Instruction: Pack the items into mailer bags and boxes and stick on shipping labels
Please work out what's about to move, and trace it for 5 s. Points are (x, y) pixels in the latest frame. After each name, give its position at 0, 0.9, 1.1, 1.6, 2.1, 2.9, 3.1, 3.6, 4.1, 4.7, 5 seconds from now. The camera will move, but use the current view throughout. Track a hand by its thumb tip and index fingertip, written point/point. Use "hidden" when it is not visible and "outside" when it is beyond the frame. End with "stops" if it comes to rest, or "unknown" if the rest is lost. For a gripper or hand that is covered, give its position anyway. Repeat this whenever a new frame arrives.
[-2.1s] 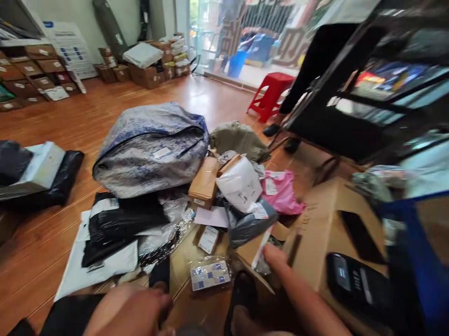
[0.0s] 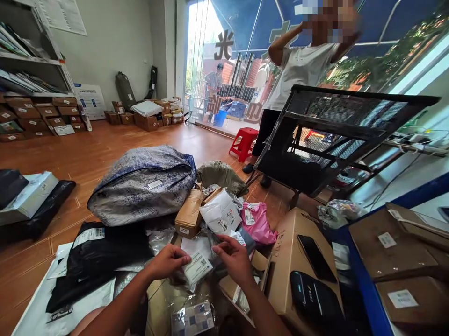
clear plastic bag of black and cream items: (191, 273) (186, 277) (186, 279) (185, 282) (185, 285) (183, 282) (184, 280) (181, 280) (183, 281) (183, 279) (184, 274)
white shipping label: (197, 269) (186, 276) (187, 280) (178, 288) (177, 292) (170, 293) (169, 289) (173, 286) (172, 284) (173, 284) (172, 280)
left hand: (193, 259)/(190, 269) (186, 264)/(182, 271) (186, 270)/(182, 275) (180, 280)/(176, 280) (179, 283)/(175, 284) (172, 280)/(170, 281) (171, 276)/(168, 278) (175, 277)/(172, 278) (176, 275)/(173, 274) (177, 274)/(168, 272) (175, 271)/(168, 270)
right hand: (213, 246)/(215, 237) (208, 253)/(203, 242) (204, 257)/(205, 255) (204, 263)/(200, 256) (207, 258)/(201, 258) (202, 267)/(209, 272) (203, 266)/(211, 271) (206, 252)/(208, 256) (211, 268)/(204, 258) (217, 268)/(207, 250) (210, 261)/(206, 252)

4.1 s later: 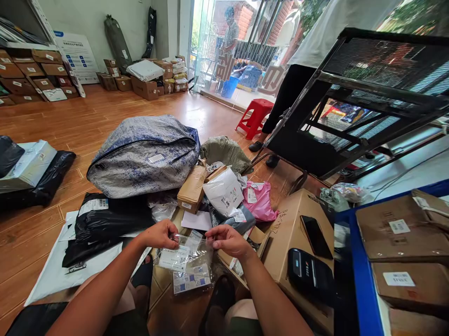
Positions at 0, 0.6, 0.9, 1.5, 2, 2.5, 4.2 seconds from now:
clear plastic bag of black and cream items: (184, 255) (185, 253) (185, 248) (187, 245) (185, 247) (185, 246) (170, 236)
white shipping label: (174, 258) (175, 258) (174, 254) (176, 249) (177, 251) (179, 248) (211, 214)
left hand: (178, 249)/(174, 247) (178, 248)/(170, 245) (177, 245)/(170, 243) (180, 238)/(171, 239) (180, 241)/(174, 242) (182, 236)/(170, 238) (178, 219)/(170, 226)
right hand: (214, 245)/(207, 235) (220, 246)/(210, 228) (213, 239)/(208, 229) (214, 240)/(209, 232) (210, 243)/(203, 237) (208, 241)/(203, 236) (211, 211)/(208, 215)

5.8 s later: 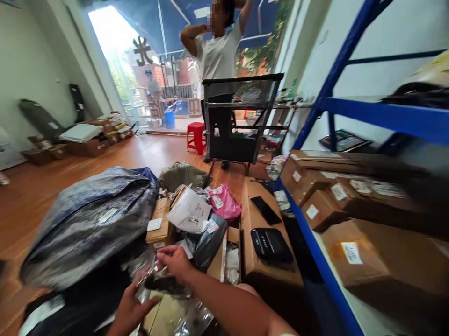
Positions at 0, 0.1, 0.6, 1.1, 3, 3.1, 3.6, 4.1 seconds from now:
clear plastic bag of black and cream items: (163, 282) (161, 283) (142, 310) (158, 303) hidden hidden hidden (158, 322)
left hand: (156, 293)/(153, 273) (154, 283)/(153, 280) (96, 269)/(110, 267) (140, 282)/(139, 268) outside outside outside outside
right hand: (154, 253)/(153, 254) (159, 256)/(160, 242) outside/(147, 282) (161, 278)/(157, 273) unknown

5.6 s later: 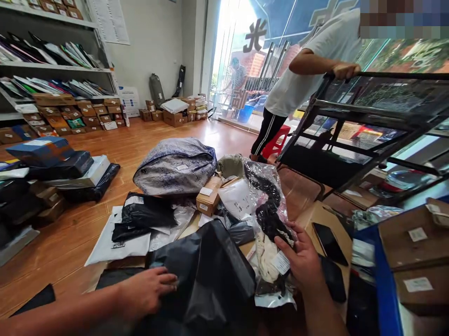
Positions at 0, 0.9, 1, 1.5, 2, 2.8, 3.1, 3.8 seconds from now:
clear plastic bag of black and cream items: (269, 229) (278, 244) (279, 246) (285, 256) (234, 299) (283, 324) outside outside
black poly mailer bag: (203, 275) (200, 278) (199, 278) (198, 243) (187, 299) (195, 271) (191, 270) (193, 276)

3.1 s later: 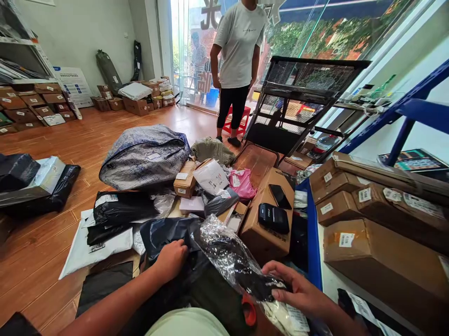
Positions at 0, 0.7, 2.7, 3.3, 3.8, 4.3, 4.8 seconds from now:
clear plastic bag of black and cream items: (242, 271) (212, 281) hidden hidden hidden hidden hidden
black poly mailer bag: (175, 247) (177, 248) (175, 234) (177, 233) (183, 238) (184, 243) (181, 238)
left hand: (185, 252)/(186, 257) (184, 238)/(187, 240) (181, 270)/(183, 248) (167, 216)/(171, 215) (179, 259)/(183, 249) (187, 238)/(190, 243) (177, 265)/(187, 259)
right hand: (274, 293)/(264, 278) (235, 295)/(226, 276) (187, 234)/(186, 232) (189, 236)/(183, 248) (199, 259)/(205, 260) (200, 274)/(207, 276) (194, 267)/(191, 262)

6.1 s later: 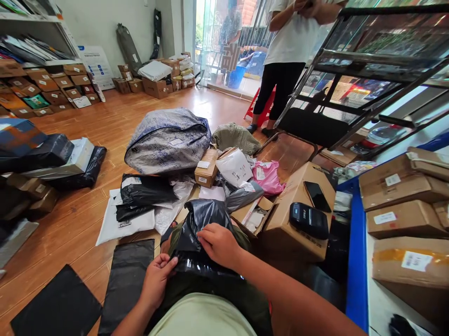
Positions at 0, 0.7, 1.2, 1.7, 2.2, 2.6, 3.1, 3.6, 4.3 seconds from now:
black poly mailer bag: (205, 239) (207, 235) (209, 238) (206, 238) (207, 237) (207, 229) (208, 230) (210, 226) (202, 214)
left hand: (177, 258)/(169, 263) (174, 261)/(173, 255) (172, 262)/(171, 257) (169, 264)/(167, 258) (174, 264)/(170, 259) (169, 254)/(172, 249) (167, 252)/(172, 252) (184, 235)/(182, 232) (177, 211)/(174, 210)
right hand: (201, 243)/(198, 242) (181, 257)/(178, 254) (198, 290)/(194, 291) unknown

